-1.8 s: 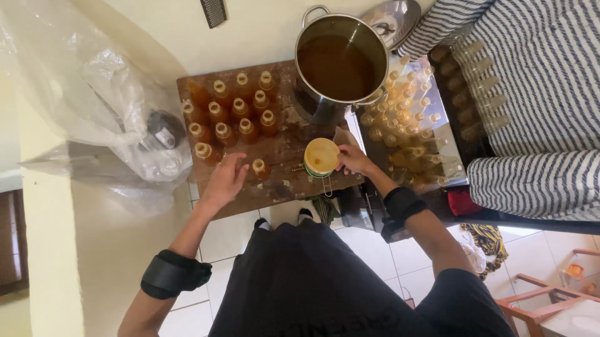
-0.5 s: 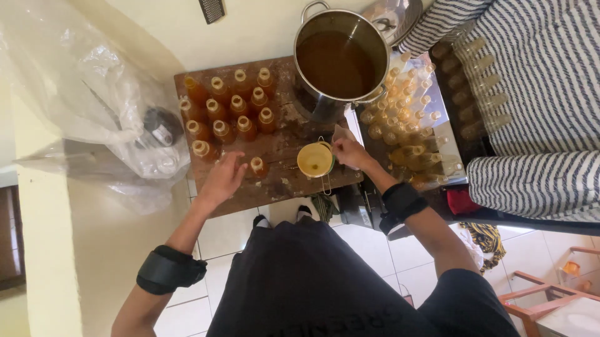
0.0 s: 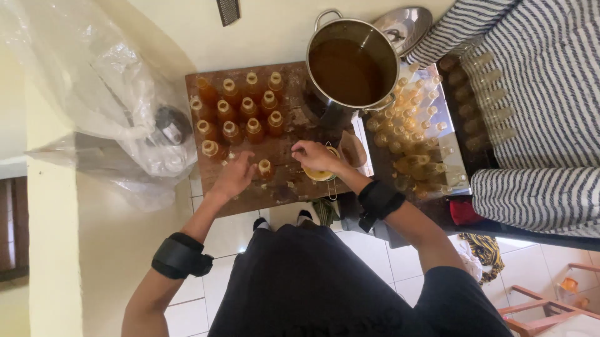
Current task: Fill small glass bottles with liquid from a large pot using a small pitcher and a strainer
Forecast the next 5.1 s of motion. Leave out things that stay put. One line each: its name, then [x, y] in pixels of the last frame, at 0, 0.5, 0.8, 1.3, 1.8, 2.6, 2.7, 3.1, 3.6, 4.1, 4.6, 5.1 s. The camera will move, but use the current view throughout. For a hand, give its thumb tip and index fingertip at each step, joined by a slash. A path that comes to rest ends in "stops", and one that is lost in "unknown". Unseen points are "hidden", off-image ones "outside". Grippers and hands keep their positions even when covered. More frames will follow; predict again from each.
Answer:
small bottle filled with amber liquid: [266, 169] [266, 169] [268, 173] [269, 172] [270, 172] [296, 134] [300, 128] [310, 105] [307, 89] [302, 83] stops
left hand: [254, 166]/[251, 153] [255, 169]/[255, 159] [257, 167]/[259, 164] [262, 170]/[265, 166] [263, 175]/[266, 167] [284, 135]/[290, 128] [288, 128]/[295, 121] [303, 105]/[307, 104] [296, 88]/[300, 84] [294, 81]/[298, 80] stops
right hand: [293, 154]/[293, 149] [280, 164]/[273, 158] [278, 165]/[270, 163] [278, 168]/[270, 166] [277, 168]/[271, 164] [307, 128]/[297, 127] [311, 120]/[302, 119] [319, 102]/[310, 98] [318, 90]/[306, 80] [309, 86]/[304, 75] stops

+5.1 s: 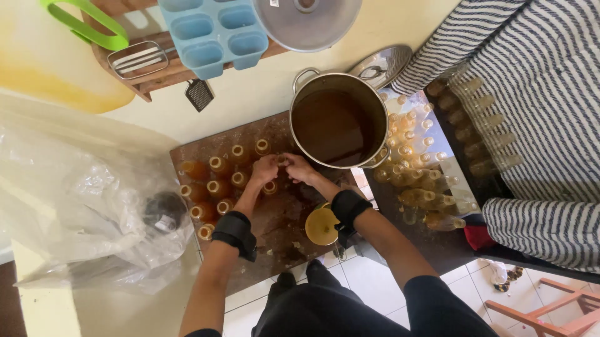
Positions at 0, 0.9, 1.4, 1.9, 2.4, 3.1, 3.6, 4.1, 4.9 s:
small empty clear bottle: hidden hidden [467, 253] [467, 253] [475, 248] [466, 248] [472, 248] [398, 256] [263, 256]
left hand: [275, 161]/[275, 156] [277, 185]/[276, 170] [330, 206]/[334, 193] [390, 228]/[394, 223] [399, 227]/[402, 219] [392, 224]/[395, 219] [392, 229]/[395, 221] [347, 229]/[350, 215] [241, 273]/[240, 258]
right hand: [289, 169]/[280, 154] [303, 185]/[294, 177] [386, 207]/[379, 198] [454, 239]/[454, 233] [451, 241]/[468, 228] [459, 241]/[462, 238] [457, 236]/[468, 224] [396, 235]/[396, 213] [269, 246]/[262, 230]

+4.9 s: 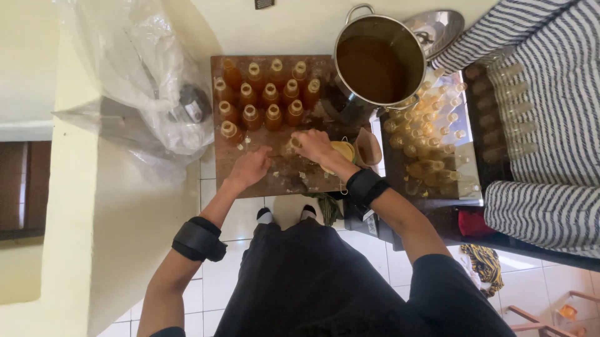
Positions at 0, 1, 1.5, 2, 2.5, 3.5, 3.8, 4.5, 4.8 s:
yellow plastic funnel: [339, 155] [339, 155] [339, 155] [339, 155] [336, 154] [283, 134] stops
left hand: [268, 160]/[269, 149] [260, 165]/[263, 154] [271, 159]/[274, 147] [292, 155]/[296, 145] [299, 153]/[303, 140] [262, 140]/[264, 126] [264, 146]/[265, 129] [268, 148]/[268, 131] [269, 147]/[268, 129]
right hand: [296, 148]/[293, 134] [287, 150]/[283, 134] [332, 135]/[334, 128] [355, 146]/[355, 157] [352, 148]/[351, 155] [299, 124]/[293, 124] [298, 126]/[294, 126] [298, 131]/[295, 130] [298, 132]/[294, 128]

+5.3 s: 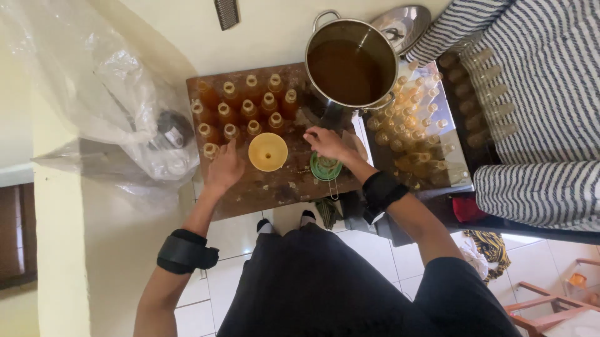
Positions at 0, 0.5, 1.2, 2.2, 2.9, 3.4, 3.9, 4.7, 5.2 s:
small mesh strainer with wire handle: [327, 163] [327, 163] [327, 163] [327, 159] [333, 163] [336, 152] [309, 133] [268, 143] [269, 143]
small translucent pitcher: [354, 146] [354, 146] [354, 146] [357, 148] [368, 151] [380, 149] [390, 84] [353, 75] [354, 82]
left hand: [240, 160]/[232, 140] [299, 138]/[299, 120] [332, 179]/[328, 178] [336, 188]/[335, 193] [325, 194]/[324, 189] [313, 180]/[312, 179] [281, 171]/[285, 172] [266, 187]/[248, 190] [256, 183]/[246, 184]
right hand: [305, 136]/[308, 133] [365, 148]/[365, 150] [369, 162]/[369, 170] [363, 164]/[363, 169] [379, 168]/[373, 170] [403, 161]/[399, 169] [418, 97]/[411, 106] [367, 78]/[371, 83] [363, 86]/[365, 91]

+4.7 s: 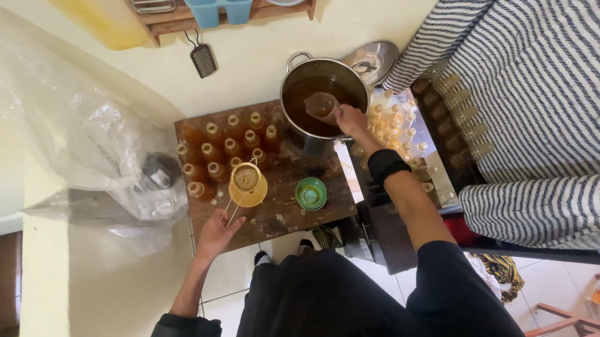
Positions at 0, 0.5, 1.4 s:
small translucent pitcher: [322, 108] [324, 114] [318, 119]
left hand: [243, 220]/[226, 225] [234, 217]/[225, 219] [230, 214]/[221, 217]
right hand: [335, 110]/[340, 114] [332, 117]/[336, 121] [326, 124]/[329, 125]

